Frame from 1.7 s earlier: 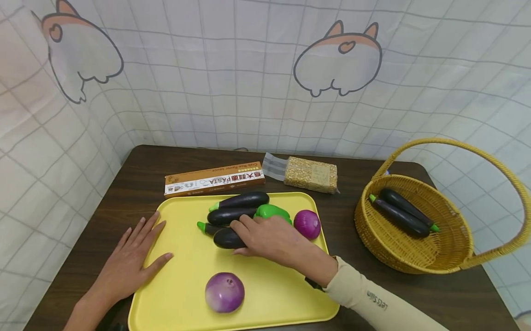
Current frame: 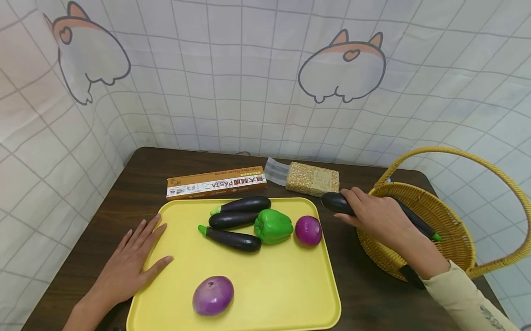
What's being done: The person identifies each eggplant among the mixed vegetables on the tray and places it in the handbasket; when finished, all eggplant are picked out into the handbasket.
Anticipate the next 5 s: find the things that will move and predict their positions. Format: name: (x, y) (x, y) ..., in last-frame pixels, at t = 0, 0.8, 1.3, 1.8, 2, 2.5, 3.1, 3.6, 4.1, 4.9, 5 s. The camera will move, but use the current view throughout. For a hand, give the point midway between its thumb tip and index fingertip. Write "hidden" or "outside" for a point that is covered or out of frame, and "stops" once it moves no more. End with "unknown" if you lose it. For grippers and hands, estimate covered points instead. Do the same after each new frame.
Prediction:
dark purple eggplant with green stem: (346, 206) (372, 198) (383, 203) (392, 211) (391, 211) (389, 217) (387, 222) (388, 225) (388, 226) (391, 230) (391, 230)
right hand: (337, 202) (362, 199) (373, 202) (382, 209) (383, 211) (377, 217) (373, 217) (374, 221) (374, 221) (366, 208) (363, 207)

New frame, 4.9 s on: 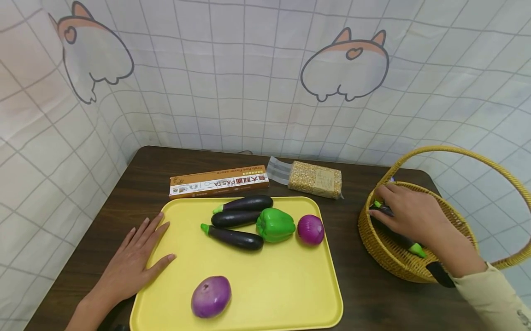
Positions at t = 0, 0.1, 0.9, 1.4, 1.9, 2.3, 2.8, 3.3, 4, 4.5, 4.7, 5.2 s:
right hand: (369, 207) (366, 206) (327, 213) (293, 218) (260, 229) (244, 235) (229, 237) stops

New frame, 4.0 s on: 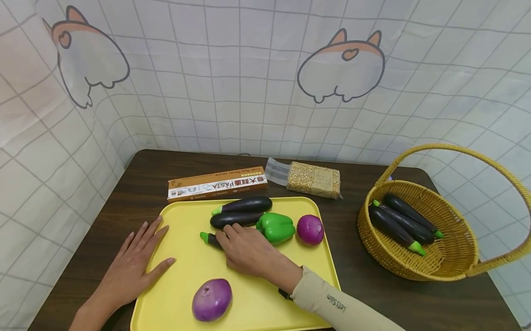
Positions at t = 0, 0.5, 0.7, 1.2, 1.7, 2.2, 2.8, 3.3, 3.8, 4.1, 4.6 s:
dark purple eggplant with green stem: (232, 245) (232, 245) (232, 245) (234, 244) (239, 237) (250, 229) (276, 224) (304, 216) (336, 212) (353, 211) (376, 209)
right hand: (225, 237) (225, 238) (225, 238) (225, 237) (232, 229) (242, 224) (267, 219) (294, 211) (323, 206) (340, 204) (363, 205)

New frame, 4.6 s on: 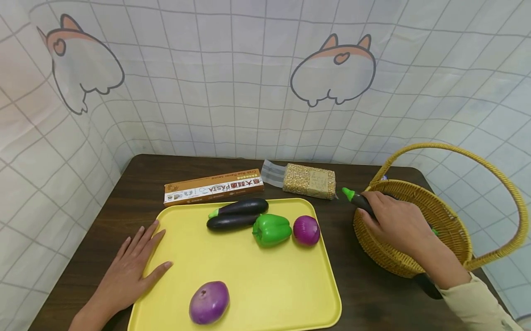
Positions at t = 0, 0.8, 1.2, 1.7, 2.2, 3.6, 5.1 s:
dark purple eggplant with green stem: (370, 208) (389, 219) (389, 222) (388, 231) (387, 233) hidden (394, 245)
right hand: (358, 205) (380, 215) (380, 217) (373, 223) (370, 225) (343, 212) (239, 221)

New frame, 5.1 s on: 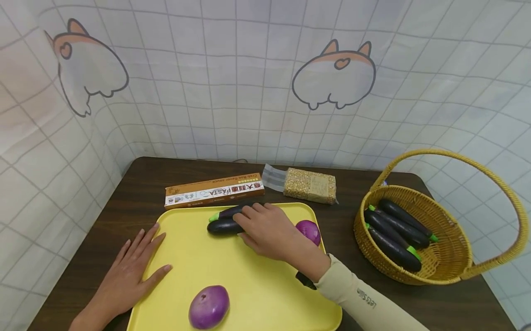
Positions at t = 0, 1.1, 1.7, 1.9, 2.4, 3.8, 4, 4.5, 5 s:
dark purple eggplant with green stem: (230, 226) (230, 226) (232, 229) (231, 230) (221, 230) (274, 204) (288, 199) (324, 199) (357, 206)
right hand: (239, 225) (220, 227) (220, 224) (219, 227) (209, 226) (254, 202) (268, 196) (306, 193) (339, 198)

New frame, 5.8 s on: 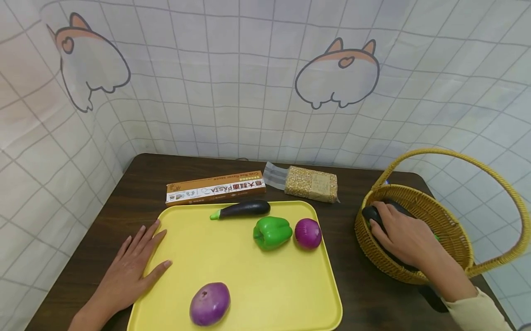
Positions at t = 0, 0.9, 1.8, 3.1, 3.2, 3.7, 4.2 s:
dark purple eggplant with green stem: (384, 224) (394, 243) hidden (398, 250) stops
right hand: (365, 212) (371, 226) (332, 211) (249, 201) (244, 201) (232, 207) (234, 210)

